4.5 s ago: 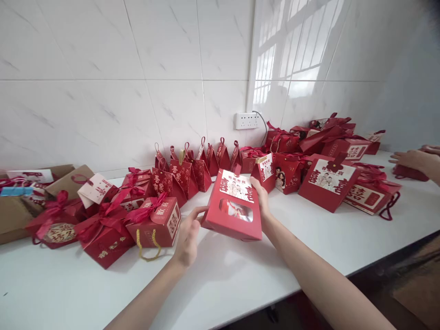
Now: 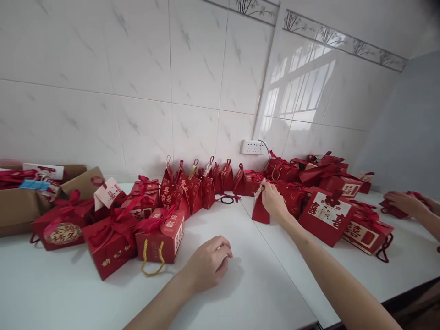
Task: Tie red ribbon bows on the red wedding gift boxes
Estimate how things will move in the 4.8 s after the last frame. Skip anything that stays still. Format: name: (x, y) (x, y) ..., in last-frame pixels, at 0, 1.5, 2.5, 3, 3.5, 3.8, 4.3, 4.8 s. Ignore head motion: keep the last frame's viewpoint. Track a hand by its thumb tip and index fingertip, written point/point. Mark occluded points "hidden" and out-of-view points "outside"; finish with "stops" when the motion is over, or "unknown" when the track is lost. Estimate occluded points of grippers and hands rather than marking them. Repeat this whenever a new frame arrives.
red window gift box with white card and gold loop: (262, 204) (220, 239) (217, 248) (219, 249) (220, 249) (221, 248) (221, 252) (226, 238)
left hand: (223, 260)/(232, 261) (210, 223)/(207, 216) (211, 217)/(212, 219) (210, 217)/(210, 220) (212, 224)/(212, 220) (213, 225)/(213, 223) (204, 219)/(210, 224) (199, 219)/(210, 215)
right hand: (265, 191)/(260, 185) (223, 212)/(223, 214) (222, 226)/(219, 224) (222, 226)/(221, 226) (221, 223)/(222, 219) (222, 226)/(226, 214) (223, 223)/(227, 222) (234, 207)/(234, 210)

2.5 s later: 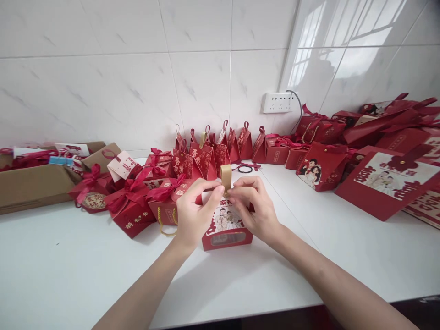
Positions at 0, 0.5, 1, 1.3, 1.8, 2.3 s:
red window gift box with white card and gold loop: (226, 221) (231, 221) (233, 221) (234, 220) (234, 223) (242, 209)
left hand: (219, 186)/(221, 188) (218, 186)/(219, 189) (221, 193)/(221, 190) (222, 195)/(223, 193) (212, 188)/(220, 194) (206, 189)/(221, 184)
right hand: (234, 196)/(228, 194) (234, 196)/(231, 196) (233, 193)/(234, 188) (233, 195)/(238, 182) (235, 193)/(239, 191) (250, 174)/(250, 177)

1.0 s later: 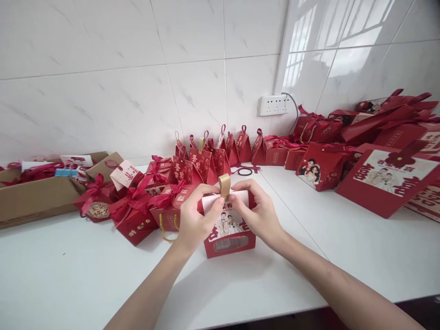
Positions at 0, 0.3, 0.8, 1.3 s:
red window gift box with white card and gold loop: (229, 226) (230, 226) (231, 230) (238, 213)
left hand: (220, 199)/(220, 195) (221, 201)/(221, 198) (211, 194)/(219, 200) (206, 195)/(220, 189)
right hand: (231, 198)/(232, 193) (232, 201)/(236, 187) (233, 198)/(238, 196) (247, 179)/(248, 182)

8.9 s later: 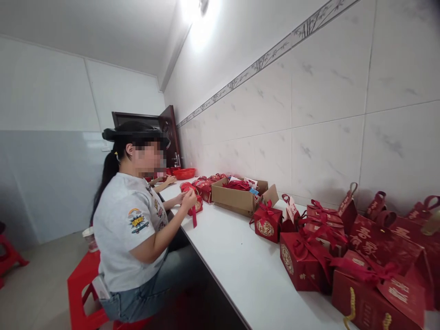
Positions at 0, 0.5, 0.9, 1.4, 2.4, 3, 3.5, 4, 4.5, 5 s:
red gift box with ribbon bow and gold rope handles: (377, 298) (377, 298) (377, 298) (404, 302) outside outside outside outside outside outside

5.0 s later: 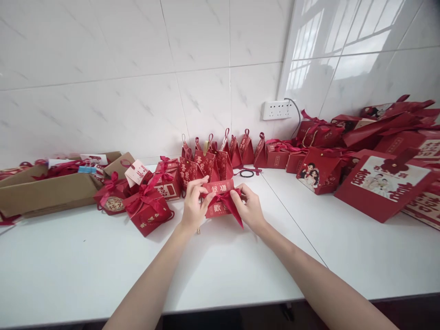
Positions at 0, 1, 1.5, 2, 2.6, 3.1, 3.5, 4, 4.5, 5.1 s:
red gift box with ribbon bow and gold rope handles: (220, 200) (223, 192) stops
left hand: (212, 192)/(207, 195) (212, 190)/(212, 191) (214, 188)/(210, 184) (220, 192)/(215, 197) (212, 186)/(211, 192) (214, 187)/(209, 195) (220, 196)/(207, 198) (215, 189)/(210, 191) (212, 186)/(210, 186) (212, 187)/(210, 187)
right hand: (232, 190)/(235, 198) (238, 182)/(239, 191) (235, 184)/(239, 193) (237, 182)/(239, 191) (317, 159)/(298, 177) (235, 184)/(241, 193) (235, 183)/(242, 193) (236, 181)/(240, 191) stops

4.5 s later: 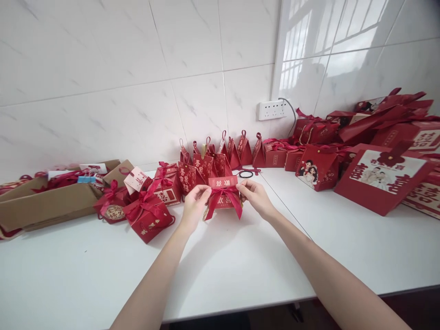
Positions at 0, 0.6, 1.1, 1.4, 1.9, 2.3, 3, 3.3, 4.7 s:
red gift box with ribbon bow and gold rope handles: (223, 194) (223, 192) (223, 195) (224, 193) (223, 194) (222, 196) (223, 198) (228, 208) (233, 194)
right hand: (235, 182)/(240, 191) (236, 181)/(240, 190) (236, 182)/(242, 192) (238, 179)/(243, 191) (313, 188)/(323, 192) (229, 181)/(240, 191) (230, 218)/(232, 176) (236, 207)/(234, 183) (251, 181)/(237, 193)

